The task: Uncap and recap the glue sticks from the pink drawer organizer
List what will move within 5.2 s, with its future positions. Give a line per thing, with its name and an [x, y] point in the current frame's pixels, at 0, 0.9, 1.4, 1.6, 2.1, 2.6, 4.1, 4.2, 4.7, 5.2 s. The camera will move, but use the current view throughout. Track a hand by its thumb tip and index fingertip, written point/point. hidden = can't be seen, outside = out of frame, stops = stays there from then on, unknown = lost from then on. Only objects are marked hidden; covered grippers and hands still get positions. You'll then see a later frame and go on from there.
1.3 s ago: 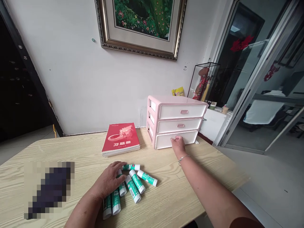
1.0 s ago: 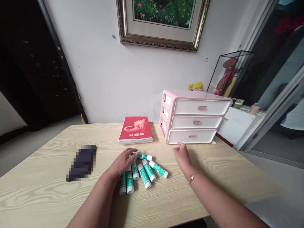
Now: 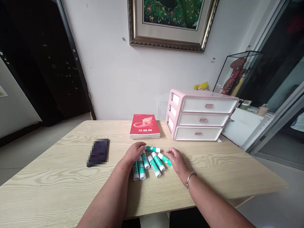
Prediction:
green and white glue stick: [153, 149] [156, 144] [157, 141] [162, 141] [160, 144] [161, 141] [149, 142] [139, 142] [133, 150] [134, 149]
white glue stick cap: hidden hidden [162, 141] [163, 138] [155, 143] [157, 140] [177, 141] [173, 143] [181, 146] [174, 145]
left hand: [145, 145]/[147, 145] [145, 147]/[149, 144] [154, 146]/[155, 143] [160, 149]/[159, 145] [158, 146]/[156, 143] [159, 145]/[158, 136] [151, 141]/[148, 150] [142, 142]/[138, 150] [133, 151]/[129, 152] [134, 150]/[132, 149]
right hand: [170, 153]/[167, 152] [159, 147]/[157, 144] [162, 139]/[161, 136] [159, 141]/[157, 140] [156, 147]/[154, 143] [158, 145]/[154, 138] [177, 137]/[172, 137] [174, 138]/[171, 140] [179, 147]/[180, 146] [170, 149]/[171, 147]

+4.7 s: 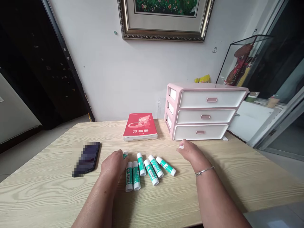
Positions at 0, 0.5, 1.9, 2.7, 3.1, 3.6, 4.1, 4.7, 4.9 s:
green and white glue stick: [124, 156] [126, 155] [113, 162] stops
green and white glue stick: [166, 166] [166, 166] [148, 153] [152, 161] [151, 166] [125, 145] [132, 153] stops
white glue stick cap: [181, 147] [172, 147] [184, 151] stops
white glue stick cap: hidden hidden [151, 150] [156, 154] [166, 147] [175, 141] [172, 150] stops
left hand: [126, 156]/[122, 158] [128, 156]/[126, 154] [151, 157]/[153, 153] [158, 161]/[154, 172] [154, 159]/[151, 170] [130, 146]/[129, 145] [135, 155]/[134, 153] [131, 155]/[134, 150] [131, 154]/[134, 149]
right hand: [179, 149]/[180, 147] [168, 152]/[169, 150] [154, 150]/[150, 148] [158, 154]/[153, 155] [162, 152]/[157, 153] [175, 139]/[175, 138] [172, 152]/[169, 148] [173, 154]/[169, 150] [168, 150]/[168, 149]

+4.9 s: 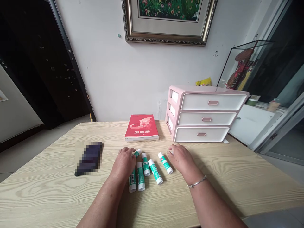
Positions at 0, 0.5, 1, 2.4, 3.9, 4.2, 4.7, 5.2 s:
green and white glue stick: [165, 163] [160, 159] [148, 155] [137, 146] [140, 155] [139, 153] hidden hidden
green and white glue stick: [145, 164] [145, 164] [145, 164] [145, 164] [145, 164] [151, 159] [150, 156] [148, 151]
white glue stick cap: hidden hidden [159, 150] [174, 144] hidden [171, 154] stops
left hand: [133, 155]/[135, 150] [131, 149]/[132, 145] [157, 161]/[158, 152] [138, 147]/[137, 148] [137, 151]/[138, 149] [141, 151]/[142, 147] [144, 153]/[146, 150] [151, 157]/[153, 148]
right hand: [169, 151]/[169, 150] [162, 160]/[160, 155] [155, 153]/[155, 147] [178, 139]/[175, 137] [157, 154]/[155, 153] [148, 161]/[149, 154] [151, 155]/[151, 144] [153, 150]/[151, 147]

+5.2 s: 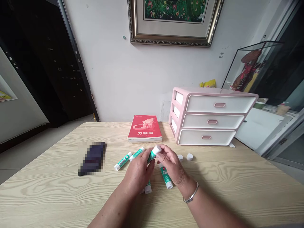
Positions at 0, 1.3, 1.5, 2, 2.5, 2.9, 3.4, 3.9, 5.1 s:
green and white glue stick: [154, 153] [135, 143] [135, 145] [138, 148] stops
green and white glue stick: [142, 180] [142, 180] [142, 180] [142, 180] [142, 180] [142, 180] [142, 180] [158, 172] [164, 166]
white glue stick cap: [157, 149] [176, 147] [174, 149] [172, 149] [173, 149] [170, 157] [172, 160] hidden hidden
left hand: [154, 159]/[157, 150] [134, 146]/[134, 141] [133, 148]/[134, 143] [133, 149]/[137, 143] [133, 151]/[136, 146] [143, 155]/[143, 155] [143, 163]/[145, 163] [161, 171]/[153, 176] [164, 168]/[162, 169]
right hand: [157, 152]/[155, 148] [178, 142]/[174, 142] [176, 143]/[172, 143] [174, 143]/[170, 145] [169, 148]/[168, 149] [169, 159]/[166, 154] [172, 161]/[170, 160] [168, 154]/[165, 154] [164, 156]/[157, 155]

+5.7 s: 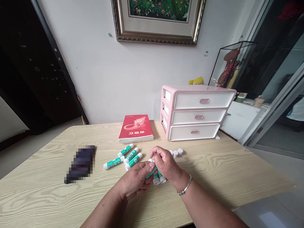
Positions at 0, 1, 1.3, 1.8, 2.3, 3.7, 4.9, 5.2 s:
green and white glue stick: [151, 169] [136, 156] [140, 164] [132, 166] stops
green and white glue stick: [156, 178] [156, 178] [156, 178] [155, 170] [150, 170] [153, 165] [135, 157] [135, 164]
white glue stick cap: [152, 160] [164, 144] [162, 150] [160, 151] hidden hidden hidden hidden
left hand: [155, 162]/[152, 173] [141, 157]/[137, 157] [140, 167]/[139, 166] [155, 173]/[156, 167] [150, 174]/[147, 168] [156, 164]/[153, 175] [141, 158]/[138, 159] [137, 166]/[132, 172]
right hand: [154, 156]/[150, 158] [164, 141]/[164, 136] [162, 151]/[160, 146] [158, 151]/[155, 149] [157, 151]/[154, 151] [153, 157]/[148, 158] [160, 145]/[159, 139] [157, 153]/[154, 148]

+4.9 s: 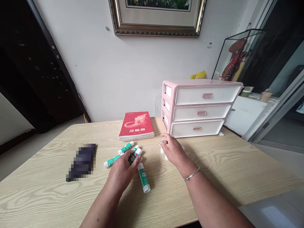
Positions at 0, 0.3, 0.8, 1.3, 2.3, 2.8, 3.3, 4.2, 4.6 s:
green and white glue stick: [134, 156] [135, 163] [135, 171] [131, 173] [121, 178] [121, 178] [121, 178] [121, 178] [130, 172]
green and white glue stick: [143, 178] [143, 178] [143, 178] [149, 165] [150, 166] [149, 169] [151, 176] [153, 173] [145, 174]
white glue stick cap: [140, 167] [140, 167] [140, 167] [148, 154] [153, 162] [174, 138] [175, 157] [171, 153] [180, 160]
left hand: [141, 156]/[138, 157] [138, 165]/[132, 170] [135, 174]/[132, 177] [142, 164]/[142, 159] [153, 166]/[151, 178] [150, 172]/[149, 173] [152, 176]/[151, 177] [155, 176]/[153, 174] [127, 148]/[123, 144]
right hand: [161, 142]/[159, 137] [158, 150]/[154, 146] [148, 161]/[146, 159] [147, 159]/[147, 152] [157, 150]/[153, 151] [173, 138]/[173, 133] [176, 157]/[174, 149] [169, 153]/[169, 146] [150, 181]/[147, 163]

